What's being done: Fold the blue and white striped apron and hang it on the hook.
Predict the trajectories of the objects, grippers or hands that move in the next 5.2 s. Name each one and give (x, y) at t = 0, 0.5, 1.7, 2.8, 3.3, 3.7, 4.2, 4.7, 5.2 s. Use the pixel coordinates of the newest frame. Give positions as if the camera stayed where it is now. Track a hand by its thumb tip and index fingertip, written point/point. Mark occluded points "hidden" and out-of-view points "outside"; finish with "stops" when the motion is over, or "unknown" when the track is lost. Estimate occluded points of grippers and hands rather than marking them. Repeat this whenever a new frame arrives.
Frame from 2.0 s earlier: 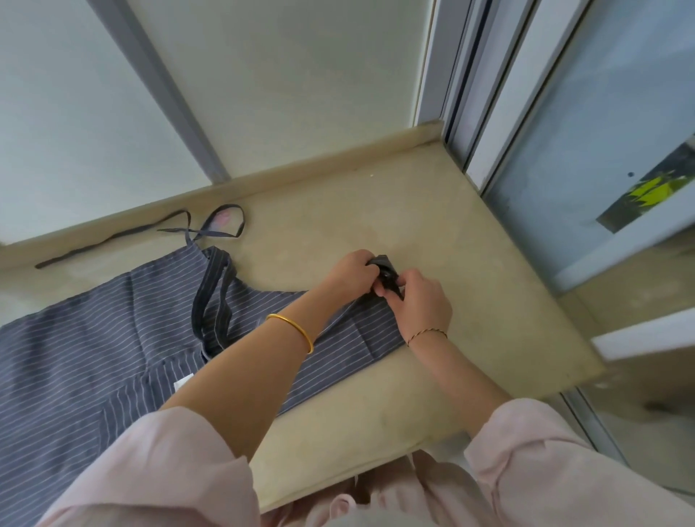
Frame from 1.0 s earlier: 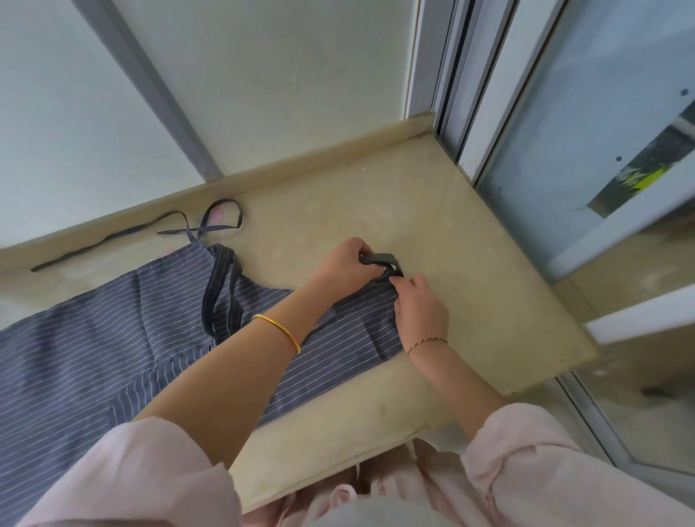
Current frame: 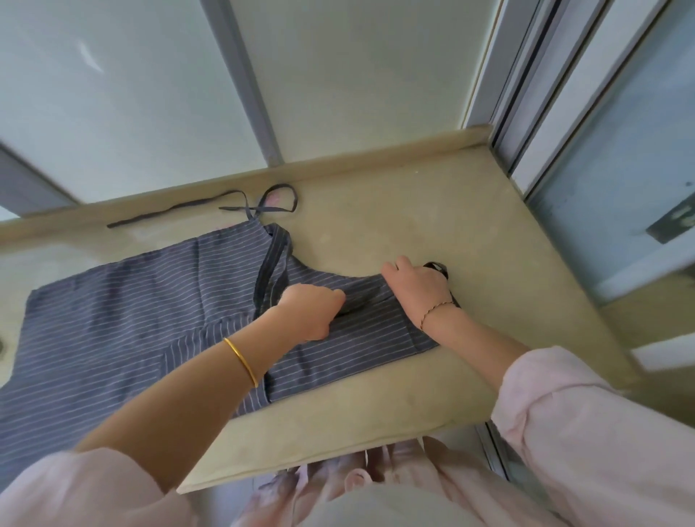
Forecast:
blue and white striped apron: (195, 326) (181, 334) (210, 326) (219, 320) (215, 324) (221, 326) (223, 317) (227, 311) (228, 313)
left hand: (325, 318)/(330, 304) (292, 290)/(264, 264) (213, 243)/(203, 236) (203, 231)/(195, 237) (145, 241)/(137, 237) (231, 279)/(231, 269) (216, 292)/(218, 264) (185, 254)/(185, 226) (193, 249)/(192, 233)
right hand: (409, 291)/(395, 280) (344, 301)/(334, 291) (264, 234)/(265, 238) (263, 216)/(276, 219) (261, 211)/(272, 198) (236, 291)/(240, 272) (254, 301)/(249, 279) (270, 220)/(265, 218) (260, 212)/(259, 211)

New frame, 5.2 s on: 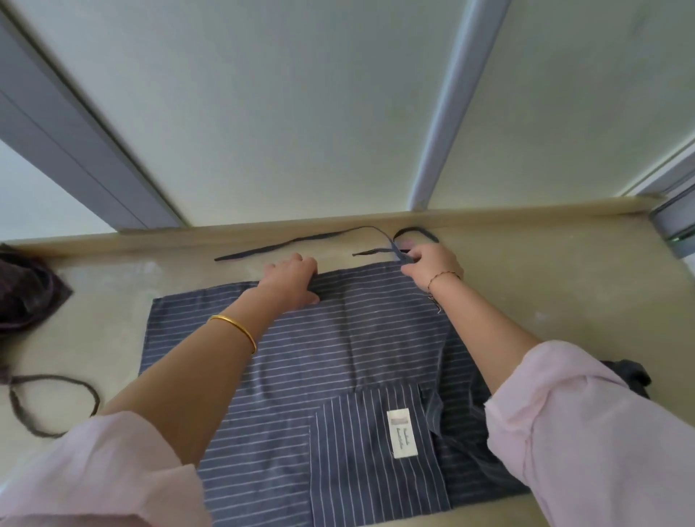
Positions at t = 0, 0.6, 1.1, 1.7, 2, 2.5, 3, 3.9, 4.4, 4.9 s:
blue and white striped apron: (358, 380) (368, 458) (402, 451) (407, 475) (409, 470) (405, 451) (404, 446) (404, 449) (393, 432) (405, 422)
left hand: (318, 295)/(313, 273) (217, 421)/(235, 389) (349, 497)/(367, 452) (358, 502)/(380, 453) (399, 501)/(421, 466) (436, 478)/(435, 485) (429, 479)/(462, 437) (472, 485)/(466, 431) (467, 474)/(474, 417) (478, 464)/(484, 408)
right hand: (404, 263)/(400, 261) (469, 367)/(464, 362) (434, 468)/(456, 469) outside outside (493, 422)/(487, 402) (471, 425)/(464, 423) (482, 409)/(464, 392) (502, 368)/(504, 373) (549, 385)/(535, 378)

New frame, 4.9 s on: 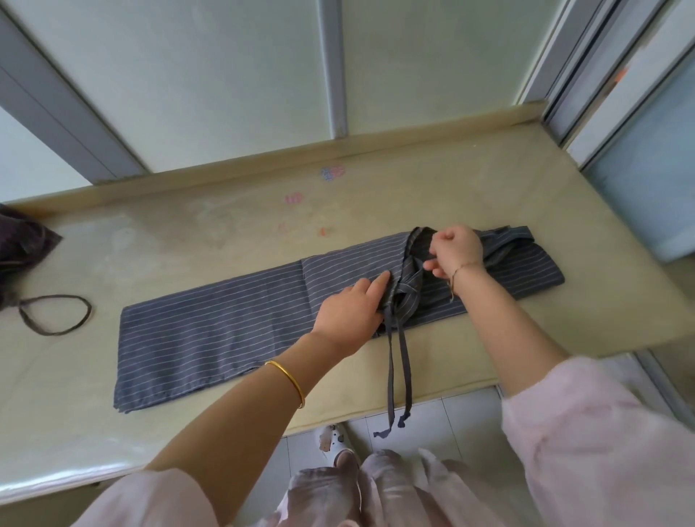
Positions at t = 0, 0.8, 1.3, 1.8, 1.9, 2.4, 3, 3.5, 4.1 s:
blue and white striped apron: (331, 285) (333, 290) (330, 303) (333, 308) (329, 304) (343, 300) (286, 301) (355, 263) (326, 307)
left hand: (384, 299)/(386, 258) (387, 286)/(395, 274) (400, 294)/(394, 263) (324, 290)/(313, 263) (314, 295)/(303, 267) (161, 322)/(120, 316) (130, 233)/(142, 242) (356, 191)/(355, 185) (283, 308)/(272, 330)
right hand: (440, 240)/(433, 241) (430, 292)/(419, 279) (426, 266)/(419, 253) (336, 283)/(339, 254) (336, 291)/(341, 261) (299, 326)/(296, 298) (243, 325)/(257, 297) (367, 316)/(366, 286) (364, 278)/(366, 278)

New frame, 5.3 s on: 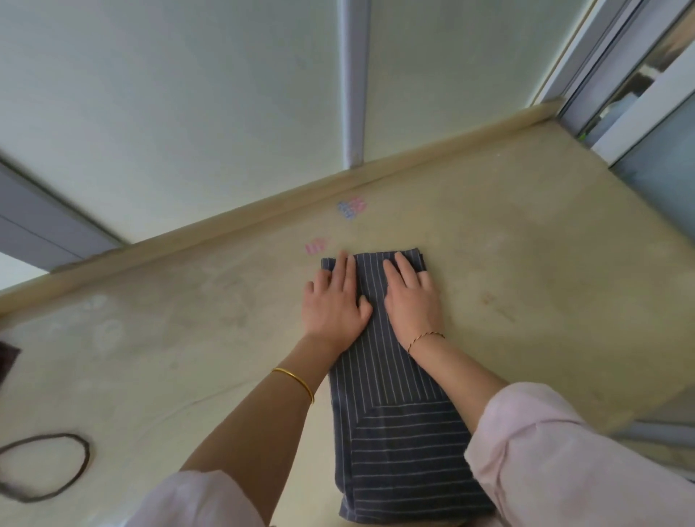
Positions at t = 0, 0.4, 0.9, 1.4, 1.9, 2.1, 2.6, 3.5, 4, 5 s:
blue and white striped apron: (393, 375) (397, 372) (392, 365) (390, 385) (396, 392) (406, 441) (381, 390) (381, 367) (390, 366) (383, 376)
left hand: (365, 291)/(351, 254) (358, 305)/(355, 282) (403, 417)/(398, 388) (416, 523)/(380, 491) (384, 507)/(384, 498) outside/(387, 520) (336, 353)/(349, 357) (336, 361)/(315, 343) (401, 368)/(388, 319) (350, 325)/(359, 305)
right hand: (390, 296)/(391, 266) (400, 281)/(390, 249) (415, 400)/(401, 375) (412, 394)/(401, 367) (438, 388)/(409, 386) (441, 417)/(429, 431) (414, 365)/(423, 367) (418, 329)/(431, 336) (425, 354)/(449, 363) (391, 318)/(402, 312)

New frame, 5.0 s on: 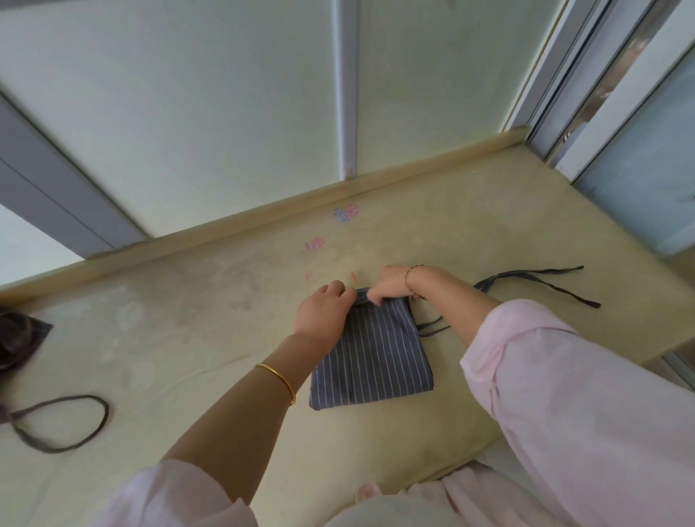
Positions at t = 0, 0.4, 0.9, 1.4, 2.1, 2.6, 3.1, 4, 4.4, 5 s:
blue and white striped apron: (369, 353) (367, 351) (351, 251) (354, 313) (356, 343) (359, 341) (366, 352) (404, 303) (397, 291) (372, 269)
left hand: (342, 307)/(349, 292) (348, 308)/(354, 292) (332, 252)/(337, 229) (346, 341)/(350, 332) (319, 327)/(312, 346) (310, 326)/(298, 341) (353, 310)/(346, 289) (390, 290)/(403, 287) (409, 273)/(416, 277) (370, 262)/(381, 261)
right hand: (377, 301)/(387, 298) (384, 302)/(386, 289) (380, 219)/(374, 211) (394, 339)/(382, 323) (378, 304)/(396, 316) (371, 309)/(385, 296) (372, 307)/(386, 299) (429, 256)/(424, 257) (404, 215)/(404, 214) (398, 237)/(393, 242)

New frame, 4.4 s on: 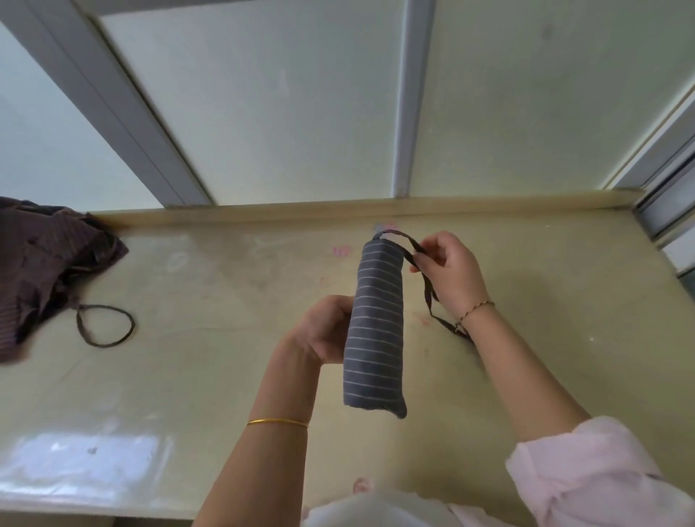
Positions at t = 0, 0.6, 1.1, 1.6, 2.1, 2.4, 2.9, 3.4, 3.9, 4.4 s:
blue and white striped apron: (376, 324) (362, 292) (364, 292) (370, 306) (377, 303) (386, 304) (366, 279) (381, 267) (388, 326) (383, 348)
left hand: (388, 310)/(393, 317) (364, 285)/(371, 288) (362, 279)/(376, 285) (367, 274)/(379, 286) (375, 282)/(366, 279) (365, 283)/(364, 302) (356, 273)/(356, 289) (351, 259)/(342, 270) (370, 313)/(359, 328) (394, 327)/(391, 343)
right hand: (416, 250)/(416, 249) (401, 270)/(395, 274) (372, 268)/(360, 296) (371, 287)/(350, 304) (388, 285)/(366, 293) (392, 288)/(380, 295) (388, 278)/(391, 302) (402, 300)/(403, 307) (389, 301)/(408, 289) (384, 326)/(398, 319)

